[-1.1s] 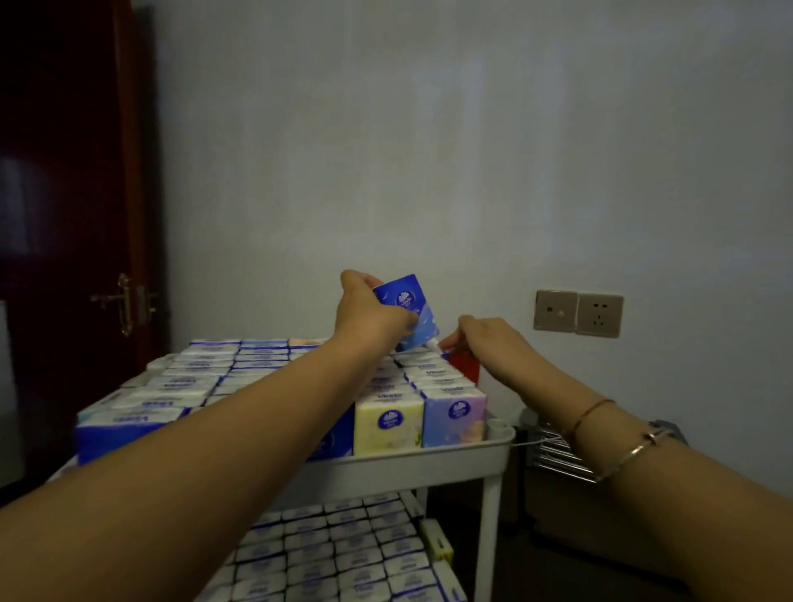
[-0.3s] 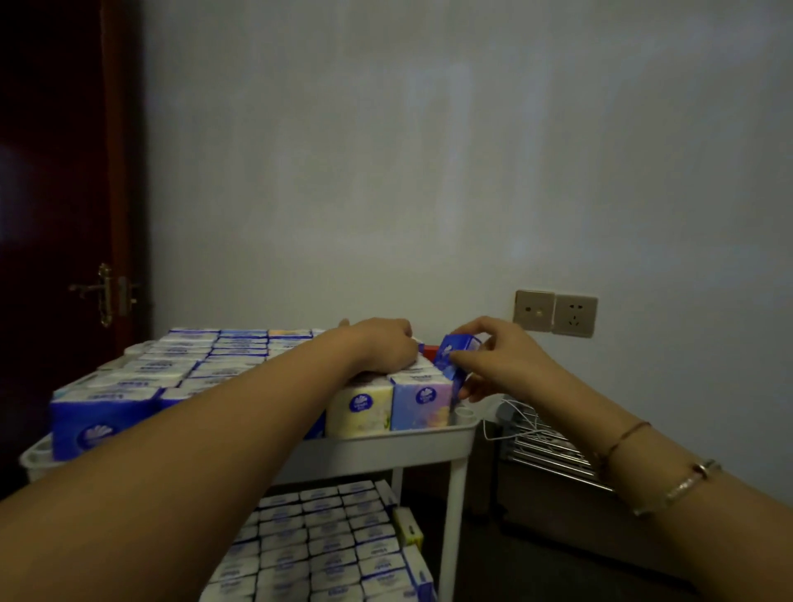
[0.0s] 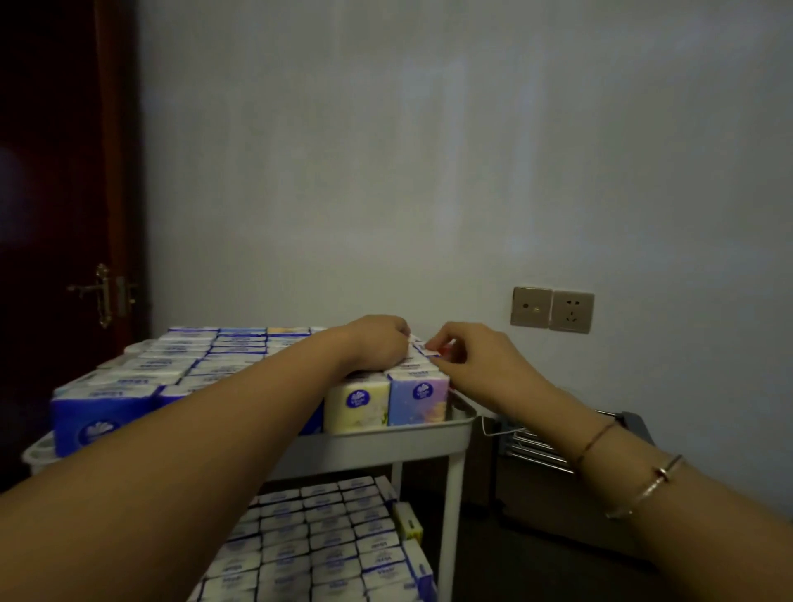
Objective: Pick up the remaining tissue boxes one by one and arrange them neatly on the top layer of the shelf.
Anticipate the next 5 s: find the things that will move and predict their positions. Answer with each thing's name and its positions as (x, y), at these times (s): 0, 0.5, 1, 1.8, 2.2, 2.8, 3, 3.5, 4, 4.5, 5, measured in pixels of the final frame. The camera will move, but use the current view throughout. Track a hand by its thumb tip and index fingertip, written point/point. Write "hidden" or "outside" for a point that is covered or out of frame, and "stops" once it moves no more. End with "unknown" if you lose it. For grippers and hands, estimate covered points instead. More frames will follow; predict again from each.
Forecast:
blue and orange tissue pack: hidden hidden (704, 471) (675, 470) (688, 476) (524, 383) (483, 370) (448, 364) (455, 379) (414, 424) (361, 441)
white two-tier shelf with tissue packs: (279, 465) (279, 465) (279, 465) (279, 465) (279, 465) (279, 465) (279, 465) (279, 465) (279, 465) (275, 480) (279, 487)
left hand: (401, 336)/(407, 331) (518, 324)/(525, 324) (651, 543)/(631, 510) (625, 539)/(611, 497) (611, 522)/(589, 489) (528, 410)/(521, 377) (445, 396)/(412, 351) (417, 454)/(402, 353) (422, 441)/(431, 348) (343, 525)/(369, 407) (229, 597)/(148, 422)
right hand: (424, 354)/(427, 342) (573, 361)/(558, 355) (735, 520)/(720, 504) (678, 478)/(675, 475) (706, 475)/(688, 458) (541, 340)/(529, 368) (496, 310)/(509, 349) (437, 321)/(448, 328) (450, 323)/(441, 355) (457, 339)/(448, 340) (418, 392)/(398, 411)

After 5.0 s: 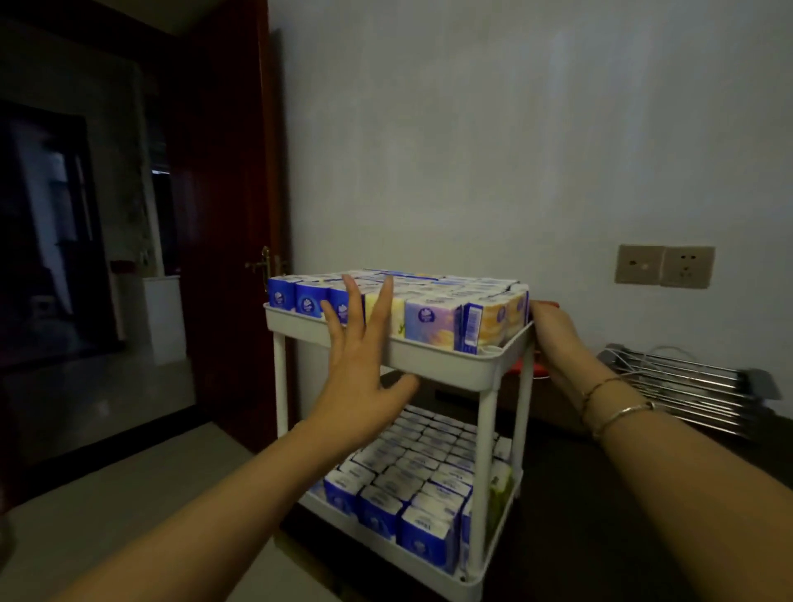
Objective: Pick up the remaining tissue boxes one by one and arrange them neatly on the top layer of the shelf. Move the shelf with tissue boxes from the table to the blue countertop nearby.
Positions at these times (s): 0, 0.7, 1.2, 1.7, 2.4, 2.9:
blue and orange tissue pack: (513, 313) (608, 337) (578, 340) (686, 384) outside outside
blue and orange tissue pack: (484, 325) (533, 330) (511, 332) (598, 370) outside outside
white two-tier shelf with tissue packs: (403, 410) (576, 436) (557, 436) (559, 521) outside outside
left hand: (426, 367)/(389, 274) (506, 287)/(529, 292) (547, 266)/(567, 294) (663, 284)/(602, 263) outside outside
right hand: (524, 305)/(508, 316) (780, 340)/(746, 363) (697, 282)/(665, 317) outside/(753, 296) outside outside

